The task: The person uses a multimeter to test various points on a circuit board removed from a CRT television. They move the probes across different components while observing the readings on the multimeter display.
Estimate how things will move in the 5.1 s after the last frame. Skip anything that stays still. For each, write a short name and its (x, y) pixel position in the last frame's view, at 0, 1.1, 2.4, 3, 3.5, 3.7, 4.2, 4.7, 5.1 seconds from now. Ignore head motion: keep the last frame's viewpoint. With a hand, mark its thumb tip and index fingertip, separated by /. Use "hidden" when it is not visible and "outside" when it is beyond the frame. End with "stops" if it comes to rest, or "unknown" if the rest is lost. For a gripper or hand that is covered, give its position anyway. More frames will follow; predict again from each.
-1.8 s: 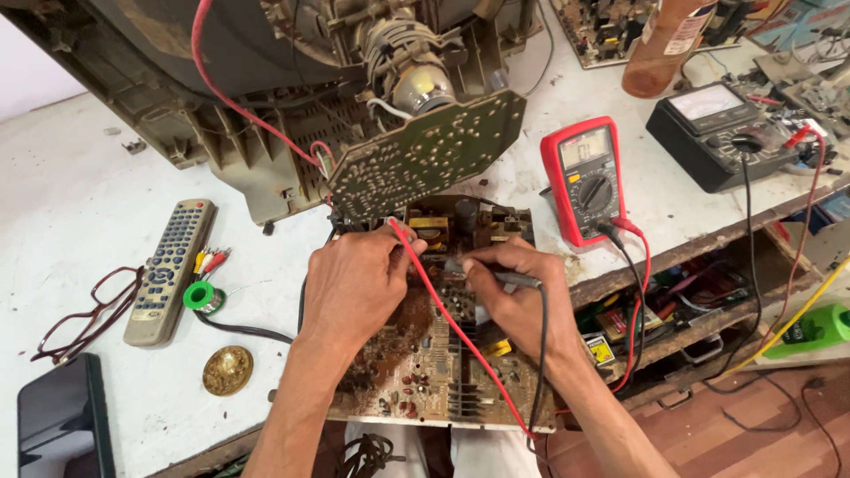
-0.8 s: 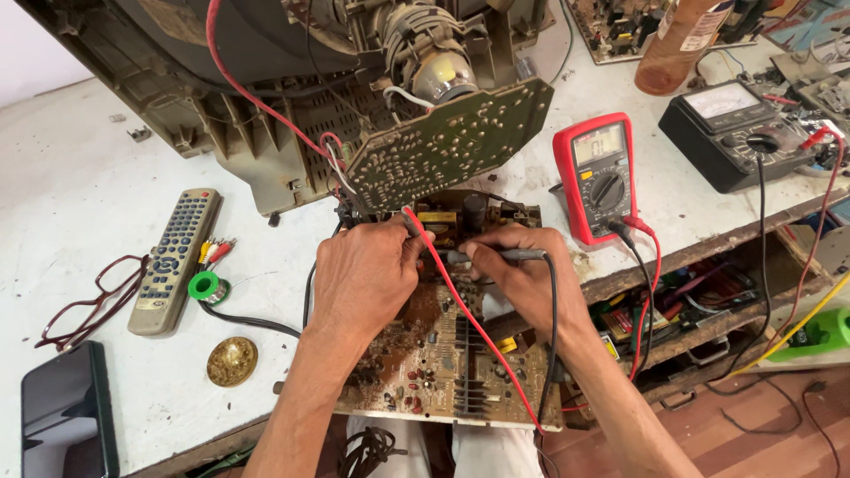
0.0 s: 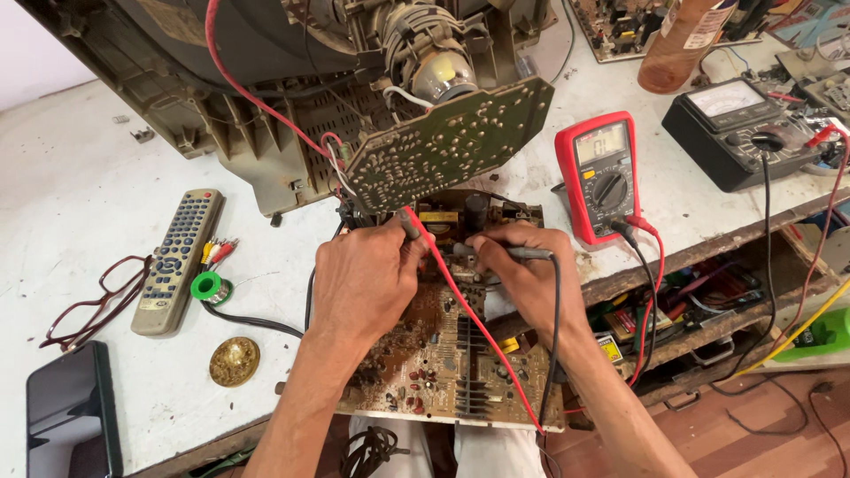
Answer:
grey probe with red lead: (409, 224) (413, 225) (378, 323) (355, 333) (342, 325) (336, 323) (325, 320) (328, 319) (332, 320)
grey probe with black lead: (505, 252) (502, 253) (555, 263) (554, 273) (556, 273) (557, 275) (559, 274) (555, 276) (551, 274)
left hand: (425, 239)/(405, 249) (421, 244)/(402, 259) (404, 313)/(402, 284) (385, 312)/(378, 284) (377, 312)/(370, 284) (370, 308)/(366, 284) (358, 300)/(354, 283) stops
right hand: (482, 246)/(475, 246) (476, 247)/(471, 247) (521, 256)/(525, 240) (520, 264)/(523, 249) (523, 264)/(523, 250) (524, 267)/(524, 250) (525, 265)/(524, 249) (521, 269)/(522, 257) (520, 267)/(521, 256)

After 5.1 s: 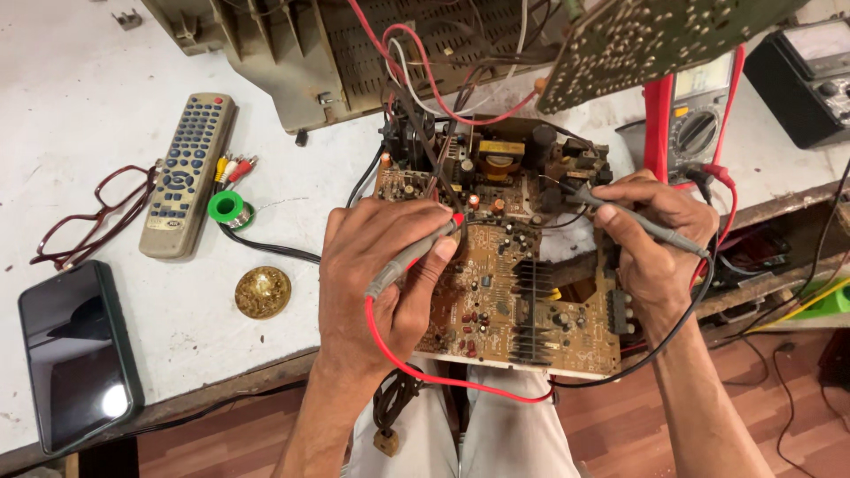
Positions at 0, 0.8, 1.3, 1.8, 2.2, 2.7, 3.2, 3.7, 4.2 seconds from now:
grey probe with red lead: (413, 255) (415, 255) (472, 254) (469, 212) (473, 224) stops
grey probe with black lead: (637, 222) (639, 220) (639, 221) (659, 199) (660, 199) (657, 199) (673, 200) (677, 198) (693, 199)
left hand: (451, 239)/(444, 218) (456, 238)/(452, 216) (497, 244)/(504, 207) (499, 199)/(495, 176) (494, 212)/(495, 191) (499, 212)/(500, 194) stops
right hand: (603, 212)/(602, 200) (601, 214)/(598, 195) (595, 211)/(606, 192) (637, 189)/(621, 182) (634, 187)/(617, 182) (634, 189)/(616, 182) (657, 187)/(634, 184) (673, 183)/(644, 180) (697, 187)/(668, 174)

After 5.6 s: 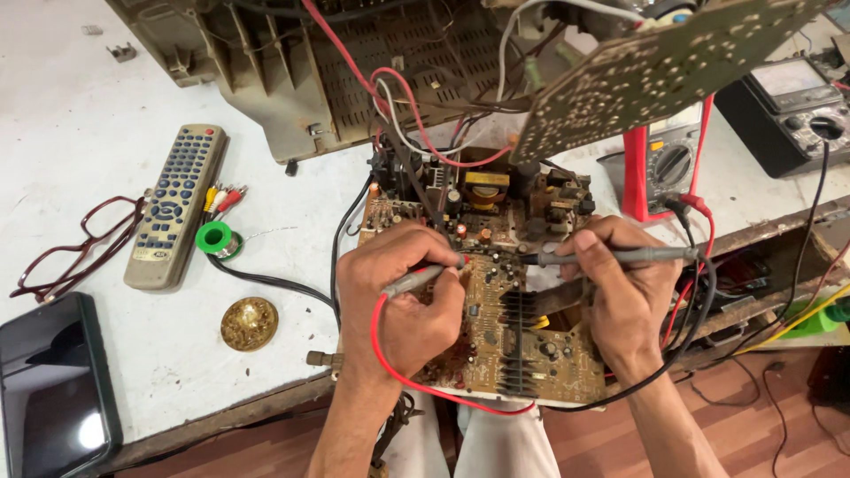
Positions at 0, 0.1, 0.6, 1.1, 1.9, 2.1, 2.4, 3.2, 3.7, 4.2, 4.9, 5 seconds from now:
grey probe with red lead: (424, 276) (425, 279) (426, 279) (424, 280) (441, 282) (443, 282) (446, 283) (447, 280) (448, 280) (447, 279) (449, 290) (454, 293)
grey probe with black lead: (611, 258) (601, 262) (595, 266) (596, 269) (583, 257) (581, 254) (586, 254) (586, 252) (586, 253) (595, 253) (600, 264) (591, 270)
left hand: (443, 269)/(446, 260) (444, 272)/(450, 264) (446, 273)/(449, 263) (446, 275)/(451, 266) (460, 280)/(460, 268) (462, 280)/(463, 269) (461, 283)/(464, 270) (463, 279)/(466, 269) (462, 280)/(467, 270) (461, 278)/(469, 266) (467, 291)/(469, 280) (473, 296)/(473, 281)
right hand: (582, 236)/(569, 254) (568, 244)/(557, 259) (562, 247)/(551, 263) (561, 254)/(552, 267) (537, 241)/(544, 251) (538, 241)/(546, 251) (543, 239)/(547, 251) (543, 238)/(547, 251) (544, 239)/(547, 252) (556, 234)/(557, 250) (562, 242)/(565, 263) (547, 249)/(559, 267)

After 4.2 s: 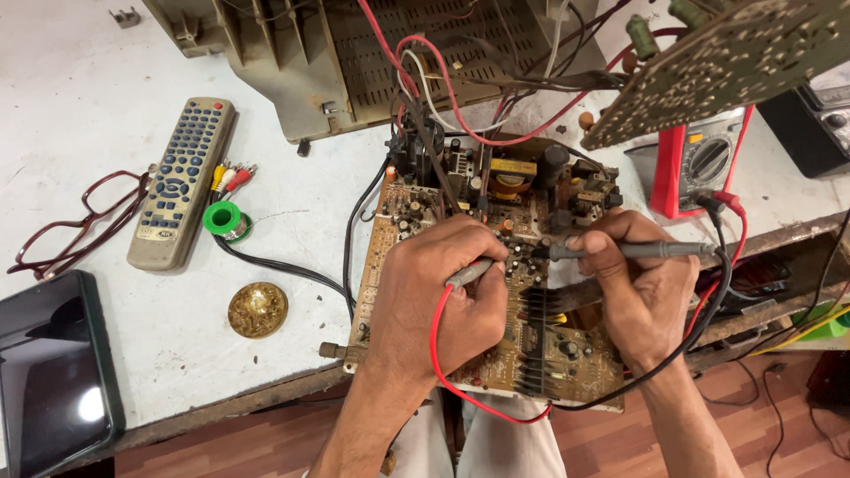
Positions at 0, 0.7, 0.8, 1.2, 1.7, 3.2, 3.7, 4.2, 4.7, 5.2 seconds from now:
grey probe with red lead: (471, 272) (473, 284) (479, 288) (479, 288) (480, 288) (479, 288) (477, 288) (474, 287) (476, 286) (469, 269)
grey probe with black lead: (626, 251) (632, 263) (621, 268) (611, 286) (609, 287) (591, 303) (600, 285) (588, 286) (586, 280) (581, 281)
left hand: (487, 272)/(495, 259) (492, 286)/(495, 274) (499, 291)/(500, 275) (498, 295)/(499, 276) (495, 294)/(500, 276) (494, 293)/(492, 278) (487, 296)/(490, 281) (487, 293)/(485, 281) (485, 292)/(488, 280) (491, 271)/(491, 226)
right hand: (586, 229)/(583, 247) (592, 238)/(592, 260) (576, 244)/(586, 264) (558, 258)/(577, 272) (556, 261)/(577, 275) (543, 271)/(569, 284) (548, 261)/(568, 274) (542, 264)/(560, 279) stops

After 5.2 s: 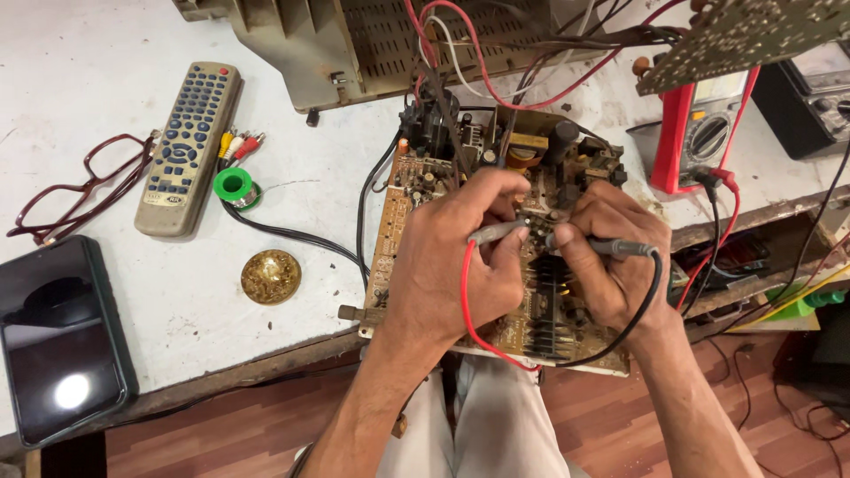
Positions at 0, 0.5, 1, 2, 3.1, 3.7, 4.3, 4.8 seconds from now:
grey probe with red lead: (498, 231) (459, 216) (448, 250) (419, 255) (426, 251) (429, 248) (430, 244) (435, 242)
grey probe with black lead: (602, 246) (633, 265) (618, 290) (581, 310) (577, 311) (571, 303) (575, 301) (581, 299)
left hand: (519, 233)/(523, 187) (487, 217)/(466, 179) (471, 248)/(461, 221) (431, 246)/(424, 228) (441, 246)/(434, 231) (448, 237)/(435, 224) (448, 234)/(437, 229) (453, 232)/(440, 222)
right hand: (560, 227)/(578, 242) (612, 237)/(596, 256) (586, 263)/(579, 270) (538, 296)/(547, 291) (529, 300)/(538, 293) (537, 297)/(541, 289) (539, 295)/(543, 287) (541, 289)/(547, 285)

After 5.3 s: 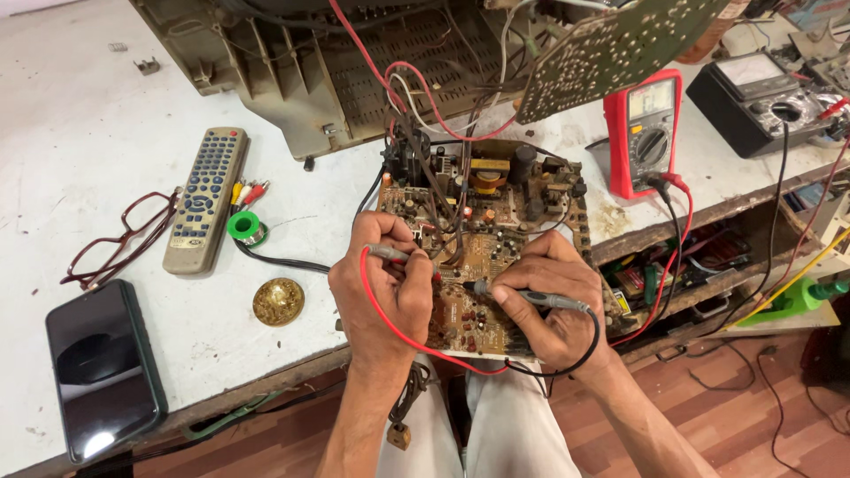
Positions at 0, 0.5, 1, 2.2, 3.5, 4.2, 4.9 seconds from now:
red digital multimeter: (643, 134) (643, 134) (643, 134) (643, 134) (597, 212) (571, 218) (575, 225)
grey probe with black lead: (529, 296) (528, 297) (535, 292) (703, 237) (637, 230) (628, 258) (524, 346)
right hand: (495, 292)/(500, 288) (493, 293)/(500, 287) (499, 284)/(506, 281) (667, 199)/(674, 192) (536, 244)/(640, 190) (606, 231)/(617, 225) (505, 321)/(506, 288)

